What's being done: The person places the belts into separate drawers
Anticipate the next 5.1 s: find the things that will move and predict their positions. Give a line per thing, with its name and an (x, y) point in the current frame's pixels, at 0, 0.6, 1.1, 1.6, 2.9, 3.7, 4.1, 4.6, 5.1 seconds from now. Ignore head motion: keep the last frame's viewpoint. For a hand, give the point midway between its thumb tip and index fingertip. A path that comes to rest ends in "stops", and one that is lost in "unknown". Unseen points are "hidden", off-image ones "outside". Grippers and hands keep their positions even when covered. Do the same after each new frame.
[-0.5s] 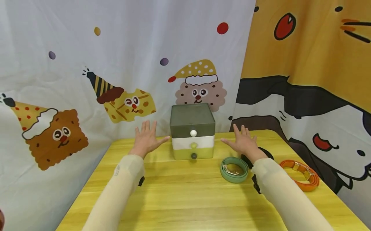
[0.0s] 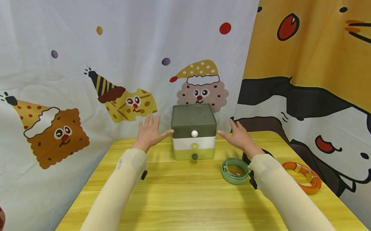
right hand: (226, 125) (221, 121) (218, 117) (213, 120) (199, 135) (196, 134) stops

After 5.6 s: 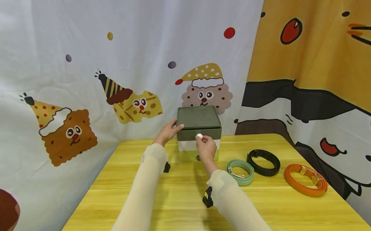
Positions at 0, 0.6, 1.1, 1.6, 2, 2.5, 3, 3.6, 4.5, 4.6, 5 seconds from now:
dark green drawer with white knob: (199, 134) (200, 136) (200, 138) (200, 139) (200, 140) (201, 142) (201, 143) (201, 144) stops
right hand: (199, 137) (200, 141) (200, 143) (201, 144) (201, 145) (202, 147) (202, 148) (202, 150) stops

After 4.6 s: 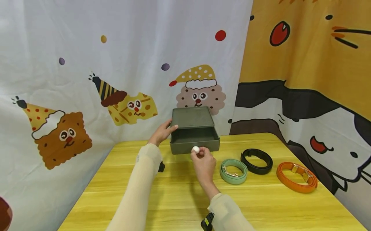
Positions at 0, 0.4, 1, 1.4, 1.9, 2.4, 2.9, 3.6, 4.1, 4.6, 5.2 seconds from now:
right hand: (196, 152) (195, 152) (195, 153) (196, 154) (195, 155) (196, 155) (197, 155) (225, 153) (236, 151) (242, 154) (243, 163)

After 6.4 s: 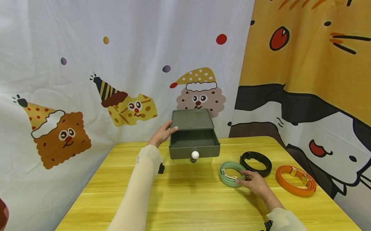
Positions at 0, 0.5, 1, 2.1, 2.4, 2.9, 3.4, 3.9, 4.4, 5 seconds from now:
coiled mint green belt: (233, 175) (231, 174) (230, 173) (230, 173) (230, 172) (230, 171) (230, 169) (231, 162) (233, 157) (238, 149)
right hand: (240, 178) (237, 181) (237, 182) (235, 181) (235, 181) (234, 177) (235, 175) (236, 169) (238, 165) (243, 156)

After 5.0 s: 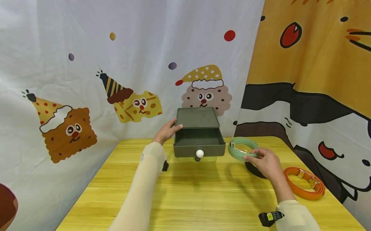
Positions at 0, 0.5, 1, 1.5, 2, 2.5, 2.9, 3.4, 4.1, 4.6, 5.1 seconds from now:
coiled mint green belt: (244, 150) (245, 146) (245, 142) (246, 138) (244, 136) (238, 133) (232, 132) (225, 131) (214, 132) (209, 134) (204, 136)
right hand: (249, 157) (250, 153) (251, 150) (251, 145) (249, 143) (243, 141) (238, 138) (231, 137) (219, 137) (214, 139) (209, 141)

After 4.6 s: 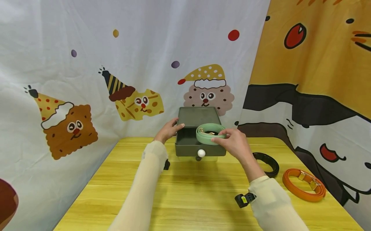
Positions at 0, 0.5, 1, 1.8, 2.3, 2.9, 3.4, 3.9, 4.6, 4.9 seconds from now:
coiled mint green belt: (212, 134) (207, 136) (203, 137) (201, 137) (200, 137) stops
right hand: (216, 139) (212, 141) (208, 140) (205, 138) (203, 139) (207, 134) (208, 132) (209, 131) (208, 140) (206, 146)

